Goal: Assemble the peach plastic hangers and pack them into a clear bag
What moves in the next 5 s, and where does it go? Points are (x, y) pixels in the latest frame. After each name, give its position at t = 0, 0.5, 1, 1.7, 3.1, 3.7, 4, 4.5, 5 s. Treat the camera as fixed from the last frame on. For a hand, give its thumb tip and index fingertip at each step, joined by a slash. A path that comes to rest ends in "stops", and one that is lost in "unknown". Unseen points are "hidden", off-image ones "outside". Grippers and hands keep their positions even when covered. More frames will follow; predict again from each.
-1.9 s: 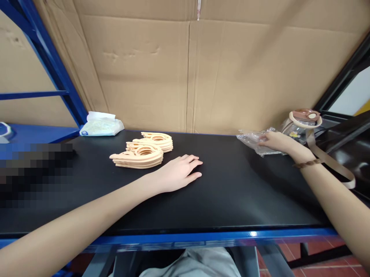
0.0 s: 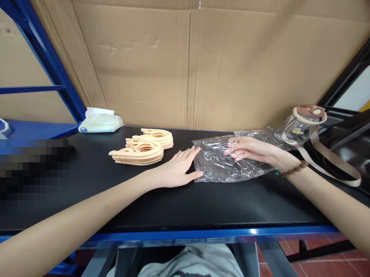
clear plastic bag: (228, 160) (226, 158) (231, 155) (228, 165) hidden (214, 163) (216, 163) (219, 159) (222, 158)
peach plastic folding hanger: (158, 132) (158, 132) (158, 132) (158, 132) (158, 132) (158, 132) (157, 129) (241, 119) (246, 155)
left hand: (203, 172)/(200, 148) (192, 169)/(199, 146) (192, 163)/(196, 139) (209, 166)/(199, 139) unknown
right hand: (228, 146)/(229, 146) (231, 139)/(229, 144) (232, 143)/(225, 142) (215, 182)/(204, 146) (214, 135)/(210, 128) (164, 143)/(152, 120) (164, 136)/(155, 115) (250, 127)/(250, 107) (262, 159)/(243, 144)

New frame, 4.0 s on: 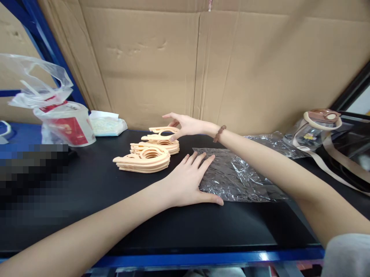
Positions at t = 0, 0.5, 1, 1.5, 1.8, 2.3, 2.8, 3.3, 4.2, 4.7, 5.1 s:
clear plastic bag: (237, 176) (235, 170) (233, 169) (232, 173) (230, 171) (228, 169) (226, 169) (227, 168) (233, 167) (233, 172) (231, 171)
peach plastic folding hanger: (164, 133) (253, 124) (260, 163) (217, 157) (209, 160) (211, 161) (210, 161) (212, 159) (210, 157) stops
left hand: (225, 206)/(214, 156) (224, 197)/(212, 153) (223, 195)/(211, 153) (223, 198)/(213, 160) (223, 197)/(210, 158) (214, 163)/(202, 147) (201, 157)/(195, 143) (202, 166)/(200, 150) (219, 177)/(205, 153) (220, 186)/(209, 156) (221, 186)/(208, 157)
right hand: (171, 141)/(161, 119) (265, 133)/(263, 111) (281, 169)/(257, 151) (234, 162)/(232, 143) (236, 166)/(227, 144) (231, 165)/(226, 139) (230, 164)/(225, 138) (228, 166)/(225, 137) (238, 146)/(239, 132) (242, 140)/(235, 141) (242, 140)/(234, 137)

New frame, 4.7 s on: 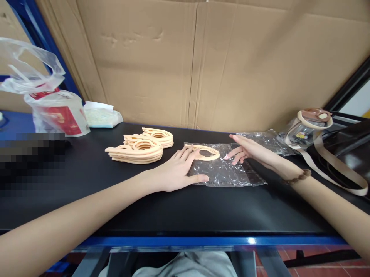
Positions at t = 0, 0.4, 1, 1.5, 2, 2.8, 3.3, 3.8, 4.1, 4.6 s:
clear plastic bag: (223, 165) (221, 164) (220, 167) (214, 170) (216, 168) (220, 165) stops
peach plastic folding hanger: (158, 133) (158, 133) (158, 133) (156, 135) (177, 126) (245, 165) (214, 173) (210, 174) (209, 173) (206, 171)
right hand: (232, 136)/(227, 137) (232, 135)/(226, 133) (221, 131)/(220, 123) (162, 147)/(157, 123) (186, 131)/(182, 110) (262, 171)/(250, 143) (232, 175)/(222, 145) (231, 178)/(222, 148) (229, 174)/(221, 148) (243, 140)/(237, 137)

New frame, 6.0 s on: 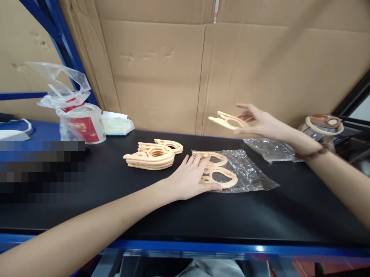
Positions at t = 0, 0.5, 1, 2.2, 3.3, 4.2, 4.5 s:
peach plastic folding hanger: (230, 121) (273, 160) (226, 158) (211, 156) (214, 158) (216, 155) (216, 155)
left hand: (224, 187)/(210, 157) (224, 185)/(211, 156) (224, 186)/(212, 157) (221, 184)/(214, 159) (201, 161)/(197, 146) (211, 158)/(215, 147) (199, 143)/(199, 134)
right hand: (233, 133)/(234, 107) (283, 163)/(263, 141) (237, 164)/(239, 133) (232, 165)/(228, 141) (227, 165)/(224, 141) (258, 139)/(256, 133) (257, 143)/(255, 140)

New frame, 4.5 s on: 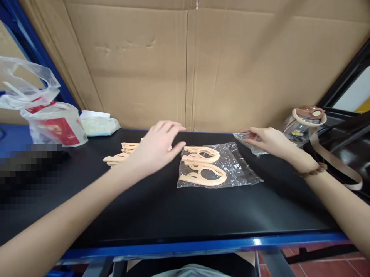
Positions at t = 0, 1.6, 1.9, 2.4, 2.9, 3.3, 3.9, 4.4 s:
peach plastic folding hanger: hidden (269, 138) (259, 140) (245, 161) (215, 167) (222, 173) (208, 174) (205, 174)
left hand: (183, 143)/(184, 133) (250, 156)/(288, 149) (250, 159)/(283, 145) (201, 190)/(203, 158) (204, 188)/(199, 155) (202, 183)/(202, 156) (203, 188)/(202, 156) (204, 182)/(204, 157)

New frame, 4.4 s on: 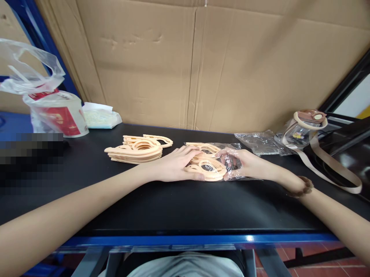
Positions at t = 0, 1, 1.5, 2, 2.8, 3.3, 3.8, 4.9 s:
peach plastic folding hanger: (158, 141) (161, 141) (162, 141) (185, 135) (255, 117) (256, 134) hidden (222, 158)
left hand: (205, 176)/(205, 153) (188, 143)/(185, 133) (166, 149)/(168, 143) unknown
right hand: (225, 180)/(215, 158) (228, 161)/(229, 162) (240, 143)/(240, 143) (237, 144)/(237, 144) (274, 118)/(237, 125) (249, 146)/(251, 127) unknown

